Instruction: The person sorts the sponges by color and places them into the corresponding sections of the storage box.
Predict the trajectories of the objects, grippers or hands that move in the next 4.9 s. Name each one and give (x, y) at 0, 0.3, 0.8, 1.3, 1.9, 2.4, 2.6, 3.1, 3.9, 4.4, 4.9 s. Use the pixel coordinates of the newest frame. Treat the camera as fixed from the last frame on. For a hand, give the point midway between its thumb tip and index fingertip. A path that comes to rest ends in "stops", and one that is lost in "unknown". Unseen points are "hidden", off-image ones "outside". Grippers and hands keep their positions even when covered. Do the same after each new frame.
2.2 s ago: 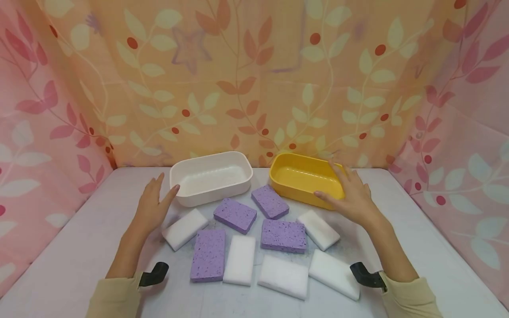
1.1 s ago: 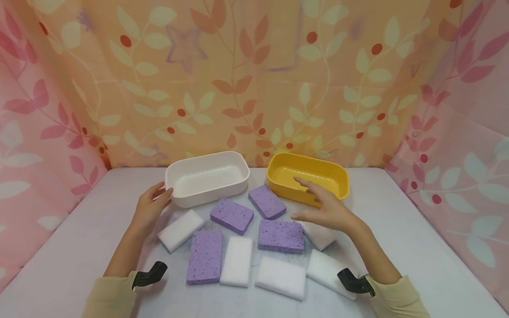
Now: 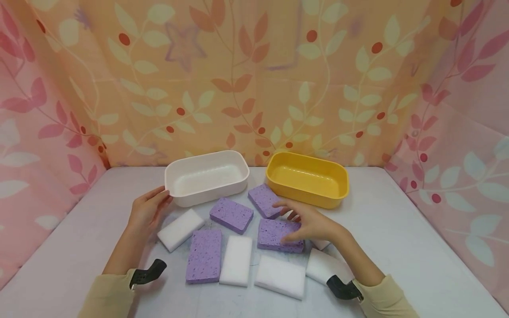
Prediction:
purple sponge: (281, 235) (281, 235) (280, 234) (279, 229) (275, 222) (269, 211) (265, 208) (256, 200) (240, 181) (234, 173) (228, 167)
right hand: (276, 224) (275, 234) (276, 237) (277, 231) (273, 223) (266, 213) (264, 210) (255, 202) (241, 183) (234, 175) (228, 167)

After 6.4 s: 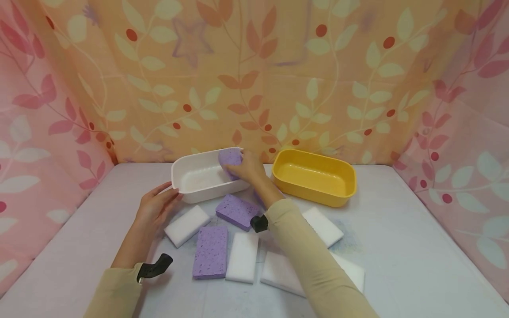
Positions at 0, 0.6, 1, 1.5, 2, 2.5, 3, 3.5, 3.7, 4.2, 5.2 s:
purple sponge: (211, 252) (211, 252) (211, 252) (211, 252) (211, 252) (211, 252) (211, 252) (211, 252) (211, 252) (211, 254) (212, 238)
right hand: (233, 159) (233, 162) (230, 167) (221, 187) (210, 213) (201, 231) (198, 243) (202, 252) (204, 254) (205, 256) (209, 239)

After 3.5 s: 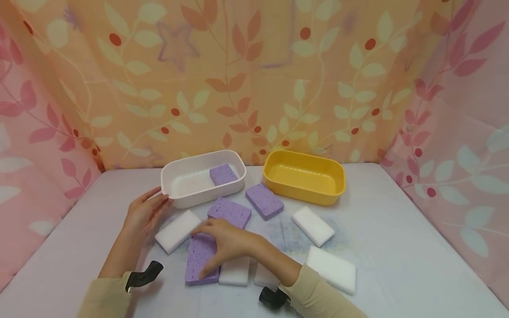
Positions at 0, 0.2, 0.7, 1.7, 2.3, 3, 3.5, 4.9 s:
purple sponge: (203, 258) (203, 258) (203, 258) (203, 242) (207, 231) (208, 221) (205, 205) (197, 175)
right hand: (194, 256) (195, 259) (197, 260) (200, 243) (204, 231) (206, 220) (202, 205) (196, 173)

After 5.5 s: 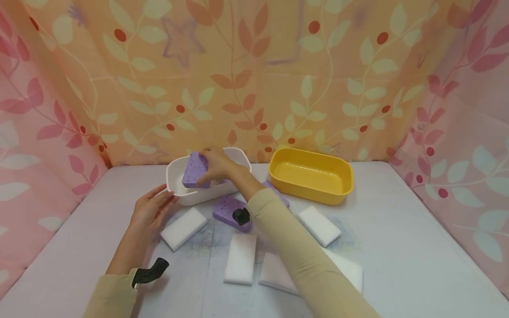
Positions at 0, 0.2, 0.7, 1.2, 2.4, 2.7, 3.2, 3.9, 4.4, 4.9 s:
right hand: (196, 168) (195, 170) (192, 167) (200, 167) (213, 182) (217, 187) (223, 196) (229, 206) (233, 214) (232, 213)

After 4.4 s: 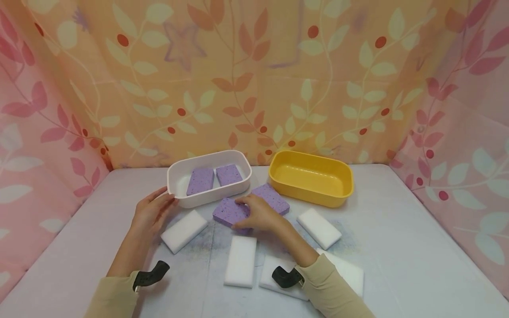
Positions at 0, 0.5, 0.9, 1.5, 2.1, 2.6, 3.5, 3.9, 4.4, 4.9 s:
purple sponge: (234, 216) (234, 216) (232, 213) (231, 207) (234, 199) (237, 191) (231, 175) (227, 170) (225, 166) (227, 165)
right hand: (233, 216) (232, 215) (232, 212) (232, 208) (234, 201) (237, 193) (231, 175) (228, 169) stops

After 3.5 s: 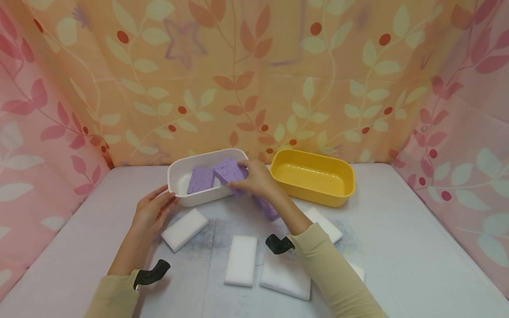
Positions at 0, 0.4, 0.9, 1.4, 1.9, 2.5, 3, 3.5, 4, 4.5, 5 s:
purple sponge: (232, 174) (228, 169) (226, 165) (228, 165) (227, 168) stops
right hand: (232, 174) (229, 168) (225, 164) (226, 165) (225, 171) (228, 164) (224, 167) (227, 172) (240, 178) (250, 181) (258, 182)

